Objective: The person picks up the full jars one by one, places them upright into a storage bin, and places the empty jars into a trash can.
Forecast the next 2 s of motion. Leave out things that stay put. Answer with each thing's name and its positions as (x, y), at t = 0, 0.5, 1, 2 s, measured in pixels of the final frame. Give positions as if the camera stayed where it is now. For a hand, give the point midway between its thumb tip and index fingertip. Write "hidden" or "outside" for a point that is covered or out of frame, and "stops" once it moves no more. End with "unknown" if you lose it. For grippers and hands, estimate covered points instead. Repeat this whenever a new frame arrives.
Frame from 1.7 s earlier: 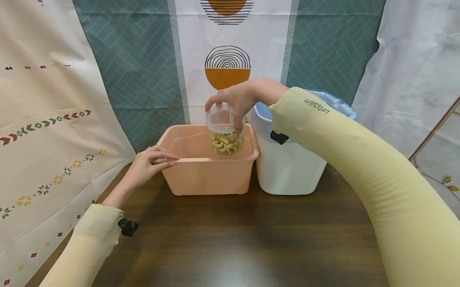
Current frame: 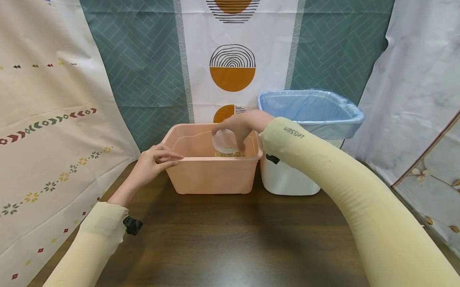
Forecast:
clear plastic jar of cashews: (227, 145) (228, 147) (228, 148) (232, 157)

